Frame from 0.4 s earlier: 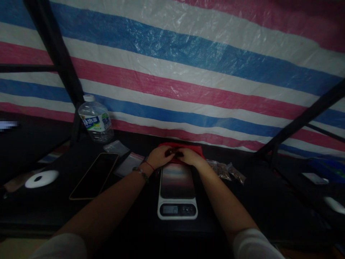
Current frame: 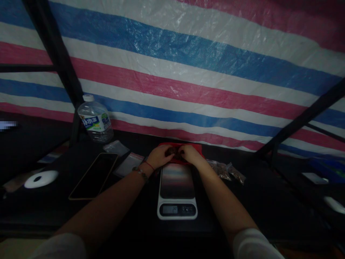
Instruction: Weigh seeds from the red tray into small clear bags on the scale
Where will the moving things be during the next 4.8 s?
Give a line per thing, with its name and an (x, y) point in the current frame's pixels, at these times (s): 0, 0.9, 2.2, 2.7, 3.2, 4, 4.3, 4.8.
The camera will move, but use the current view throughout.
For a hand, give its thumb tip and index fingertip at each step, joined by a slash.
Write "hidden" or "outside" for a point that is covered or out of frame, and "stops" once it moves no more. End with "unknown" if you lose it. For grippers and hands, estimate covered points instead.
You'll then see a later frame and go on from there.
small clear cup: (171, 151) (170, 153) (170, 151) (170, 151) (171, 151) (180, 173) stops
small clear zip bag: (129, 164) (129, 164) (129, 164) (129, 164) (129, 164) hidden hidden (157, 148)
left hand: (173, 155)/(174, 149) (174, 156)/(174, 153) (173, 155)/(173, 149) (173, 155)/(173, 148) (173, 156)/(174, 147) (170, 158)/(171, 154) (152, 180)/(163, 161) (164, 158)/(164, 141)
right hand: (182, 154)/(177, 155) (173, 152)/(172, 151) (176, 150)/(173, 150) (177, 149)/(172, 147) (181, 148)/(175, 147) (183, 154)/(178, 153) (183, 155)/(177, 154) (179, 146)/(175, 146)

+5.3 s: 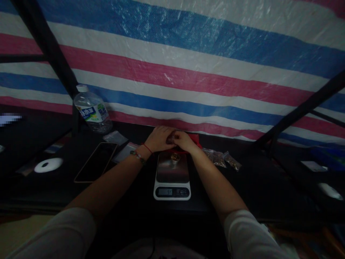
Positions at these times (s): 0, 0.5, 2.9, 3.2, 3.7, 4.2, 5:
small clear cup: (175, 160) (175, 160) (174, 160) (174, 160) (174, 160) (174, 160) (171, 148)
small clear zip bag: (171, 138) (162, 139) (150, 134) (154, 136) (155, 139) (144, 144) (126, 154)
left hand: (176, 146)/(176, 131) (168, 146)/(166, 132) (154, 135)/(149, 125) (157, 139)/(155, 128) (157, 142)/(157, 133) (157, 147)/(163, 136) (173, 153)/(174, 146)
right hand: (172, 140)/(169, 140) (181, 134)/(177, 133) (173, 165)/(170, 152) (183, 145)/(177, 142) (181, 149)/(178, 145) unknown

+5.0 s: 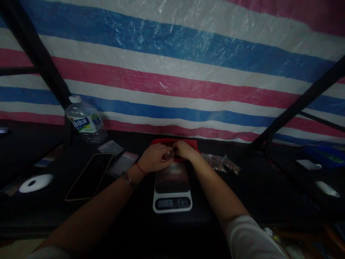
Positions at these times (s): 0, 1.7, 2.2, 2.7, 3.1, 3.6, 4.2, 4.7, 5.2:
small clear cup: (169, 155) (165, 149) stops
left hand: (171, 160)/(172, 153) (167, 151)/(166, 146) (166, 150)/(165, 143) (166, 150)/(165, 144) (168, 152)/(167, 146) (167, 150)/(166, 146) (166, 149)/(165, 141) (167, 149)/(165, 142) (168, 151)/(168, 146)
right hand: (174, 153)/(170, 153) (167, 146)/(163, 143) (171, 153)/(165, 149) unknown

